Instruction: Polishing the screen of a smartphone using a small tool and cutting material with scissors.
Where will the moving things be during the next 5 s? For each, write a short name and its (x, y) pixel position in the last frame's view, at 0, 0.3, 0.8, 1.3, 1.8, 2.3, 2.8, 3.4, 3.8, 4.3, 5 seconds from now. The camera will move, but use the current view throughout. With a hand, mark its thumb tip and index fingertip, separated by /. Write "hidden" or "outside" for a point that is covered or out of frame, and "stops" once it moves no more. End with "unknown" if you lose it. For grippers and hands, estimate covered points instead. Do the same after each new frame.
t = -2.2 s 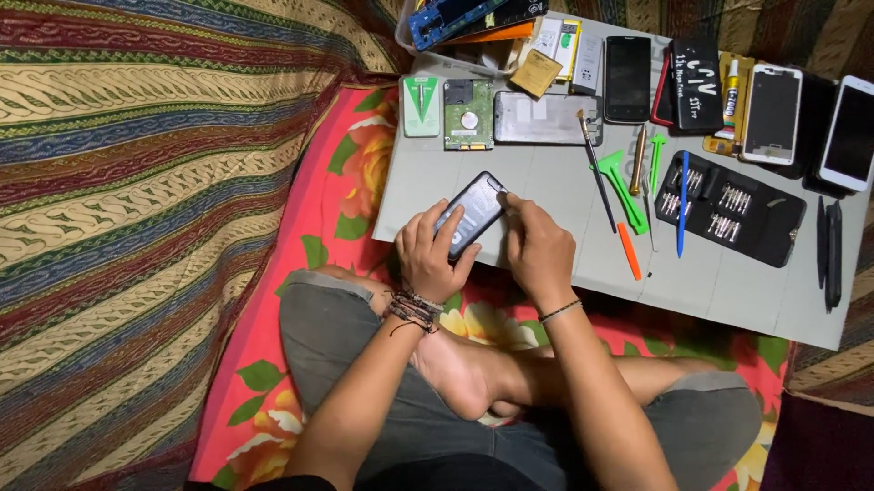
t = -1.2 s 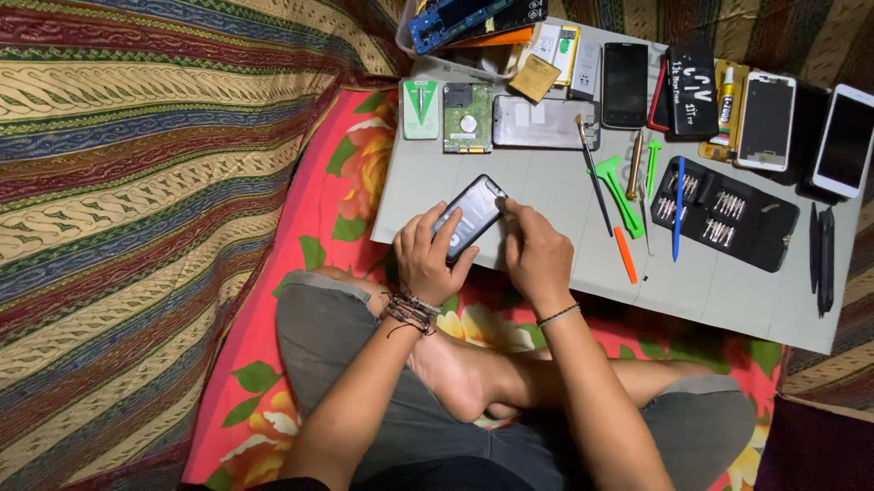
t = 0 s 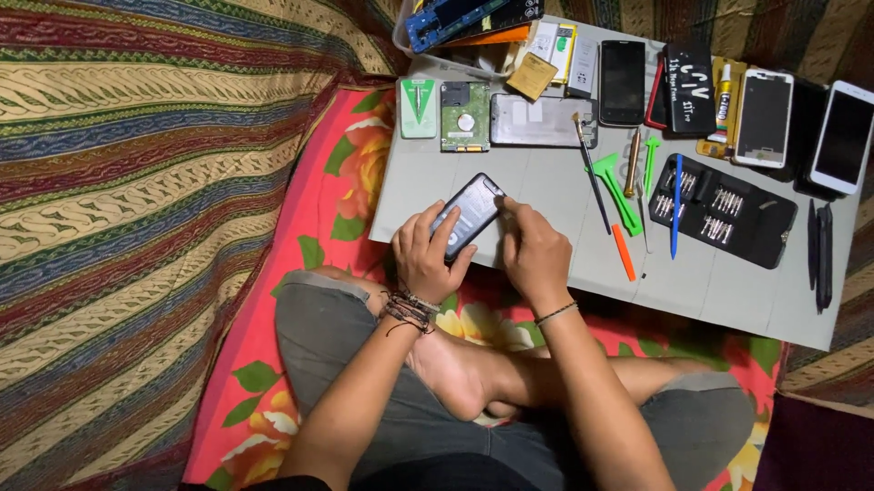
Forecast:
left hand: (479, 242)/(460, 206) (481, 243)/(460, 207) (480, 243)/(459, 206) (480, 242)/(461, 205) (482, 241)/(461, 205) (483, 241)/(462, 204) (482, 241)/(463, 203) (475, 236)/(462, 199) (474, 232)/(458, 193) (466, 236)/(434, 192) (466, 236)/(437, 195)

